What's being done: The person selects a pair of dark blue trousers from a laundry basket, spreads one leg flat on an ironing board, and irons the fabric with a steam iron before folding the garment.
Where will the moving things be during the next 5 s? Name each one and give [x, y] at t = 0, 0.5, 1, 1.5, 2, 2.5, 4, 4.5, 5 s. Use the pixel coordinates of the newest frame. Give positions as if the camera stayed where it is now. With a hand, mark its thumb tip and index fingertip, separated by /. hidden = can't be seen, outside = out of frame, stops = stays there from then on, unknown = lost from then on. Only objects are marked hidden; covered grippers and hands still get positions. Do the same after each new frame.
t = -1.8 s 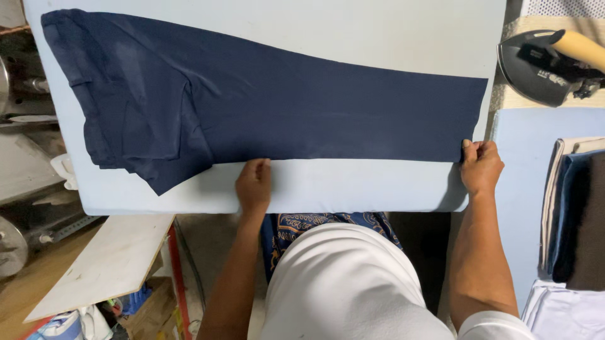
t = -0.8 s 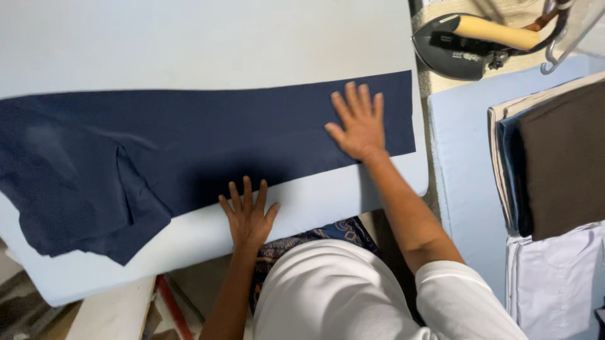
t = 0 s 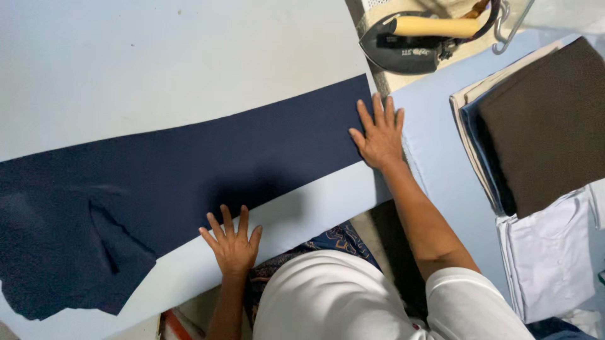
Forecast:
dark blue trousers: [180, 184] [180, 184] [180, 184] [177, 178] [189, 176] [180, 188] [170, 185] [166, 191] [167, 189]
steam iron with yellow handle: [408, 42] [405, 46] [324, 123] [263, 146] [115, 176] [20, 162] [190, 170] [150, 170] [360, 122]
left hand: [260, 229]/[243, 209] [261, 229]/[242, 208] [245, 232]/[223, 208] outside outside outside [133, 295]/[107, 294] [143, 301]/[112, 299] [96, 307]/[89, 302]
right hand: [349, 129]/[357, 101] [406, 35]/[421, 23] [334, 118]/[339, 100] [260, 144]/[262, 128] [97, 177]/[104, 157] outside [169, 164]/[177, 149] [119, 174]/[120, 165] [354, 111]/[370, 106]

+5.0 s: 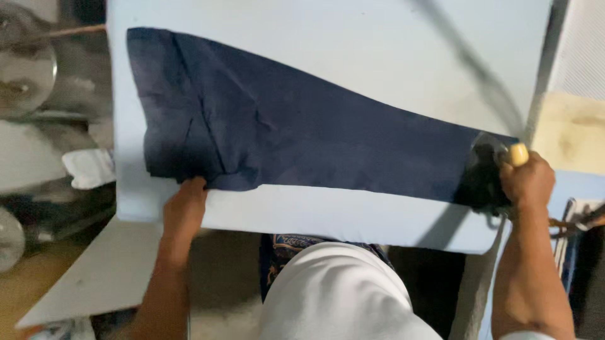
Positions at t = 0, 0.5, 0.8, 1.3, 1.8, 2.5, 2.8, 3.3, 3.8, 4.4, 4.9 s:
dark blue trousers: [298, 132] [292, 127] [294, 125] [280, 115] [281, 124] [288, 127] [291, 121] [290, 129] stops
steam iron with yellow handle: [496, 172] [429, 164] [363, 137] [264, 133] [370, 131] [416, 166] [293, 159] [206, 171] [342, 162] [494, 174] [308, 176]
left hand: [206, 188]/[201, 182] [162, 111]/[135, 94] [154, 171]/[146, 172] [156, 161]/[157, 164] [165, 179]/[156, 169] [171, 169]/[162, 165] [176, 174]/[168, 163] [125, 181]/[127, 178] [104, 179]/[127, 178] [158, 177]/[166, 190] [155, 188]/[161, 183]
right hand: [500, 160]/[516, 164] [435, 157]/[451, 151] [370, 129]/[385, 120] [283, 125]/[293, 113] [382, 125]/[396, 118] [424, 157]/[436, 150] [311, 156]/[320, 140] [200, 187]/[199, 179] [323, 164]/[324, 149] [497, 165]/[511, 165] [319, 164]/[327, 153]

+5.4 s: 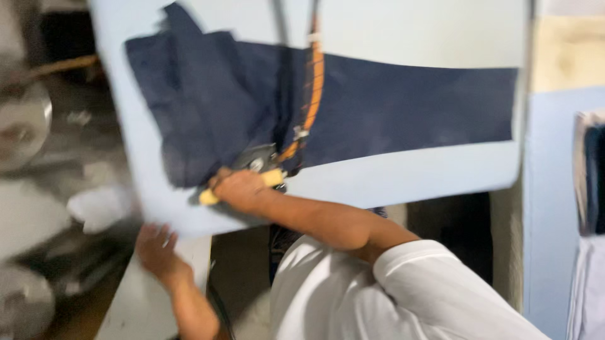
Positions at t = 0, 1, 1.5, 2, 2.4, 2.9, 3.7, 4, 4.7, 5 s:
dark blue trousers: [298, 111] [298, 111] [298, 111] [321, 111] [316, 110] [323, 107] [326, 106] [327, 109] [318, 110] [321, 113]
steam iron with yellow handle: [244, 173] [502, 92] [533, 80] [534, 73] [535, 65] stops
left hand: [148, 235]/[148, 225] [318, 139]/[312, 133] [329, 152]/[319, 145] [220, 108]/[206, 109] [219, 102]/[210, 102] [291, 167]/[292, 159] [273, 175]/[268, 163] [254, 184]/[248, 174] [208, 179]/[200, 173] [207, 178]/[201, 174]
right hand: [224, 191]/[217, 185] [544, 60]/[558, 71] [567, 36]/[582, 49] unknown

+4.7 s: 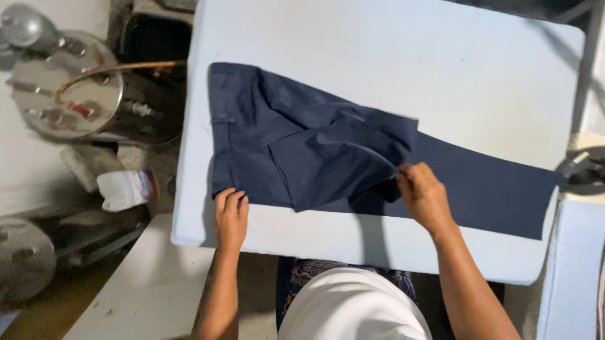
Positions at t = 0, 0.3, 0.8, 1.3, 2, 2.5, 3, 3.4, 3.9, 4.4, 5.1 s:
dark blue trousers: [364, 162] [368, 164] [364, 164] [383, 162] [386, 164] [384, 162] [386, 160] [363, 153] [357, 147] [361, 142] [352, 140]
left hand: [247, 198]/[242, 191] [247, 198]/[242, 192] [248, 193]/[238, 185] [249, 191]/[240, 183] [255, 192]/[238, 186] [259, 190]/[243, 183] [286, 110]/[284, 103] [280, 84]/[280, 75] [283, 83]/[279, 76] [262, 73]/[253, 76] [221, 121]/[212, 128]
right hand: [398, 176]/[401, 168] [400, 189]/[401, 181] [304, 173]/[306, 162] [499, 195]/[509, 187] [548, 211]/[550, 213] [540, 214]/[552, 214] [412, 179]/[417, 166] [395, 172]/[400, 159] [385, 149]/[391, 139] [339, 97]/[342, 87] [301, 88]/[305, 83]

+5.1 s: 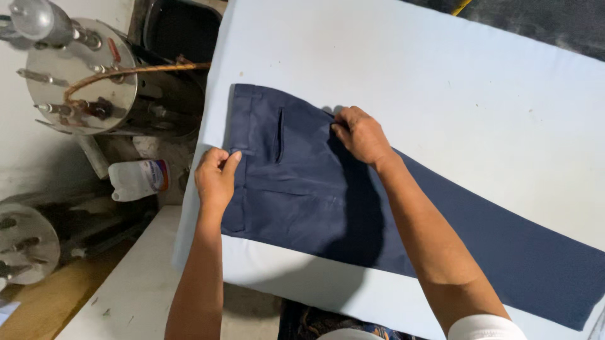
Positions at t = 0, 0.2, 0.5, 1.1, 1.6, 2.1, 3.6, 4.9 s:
dark blue trousers: [388, 206] [386, 208] [380, 208] [385, 207] [382, 205] [379, 205] [369, 203] [364, 201]
left hand: [238, 155]/[228, 160] [230, 160]/[225, 167] [230, 164]/[225, 171] [283, 103]/[280, 91] [271, 104]/[267, 91] [239, 173]/[223, 182] [304, 164]/[284, 134] [231, 225]/[229, 224]
right hand: [334, 128]/[339, 121] [332, 129]/[338, 121] [331, 134]/[336, 123] [357, 135]/[358, 134] [354, 134]/[360, 130] [346, 137]/[355, 130] [342, 133]/[358, 128] [307, 247]/[312, 235]

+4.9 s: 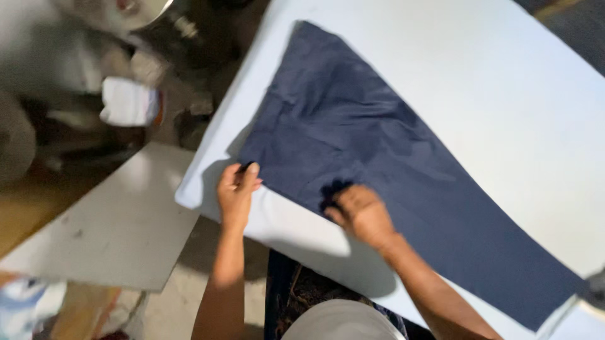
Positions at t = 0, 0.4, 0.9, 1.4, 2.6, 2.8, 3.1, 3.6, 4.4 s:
dark blue trousers: [402, 175] [406, 187] [401, 187] [425, 189] [426, 195] [428, 197] [430, 197] [424, 201] [438, 209]
left hand: [255, 167]/[250, 166] [252, 161]/[248, 164] [244, 162]/[241, 167] [256, 132]/[242, 124] [383, 99]/[391, 85] [409, 114]/[411, 110] [413, 111]/[412, 110] [353, 73]/[355, 47] [357, 132]/[355, 98]
right hand: [332, 206]/[340, 196] [343, 218]/[338, 209] [332, 225]/[330, 217] [444, 181]/[455, 169] [486, 202]/[492, 204] [487, 202]/[492, 205] [486, 201]/[491, 207] [486, 202]/[490, 206] [508, 283]/[537, 282]

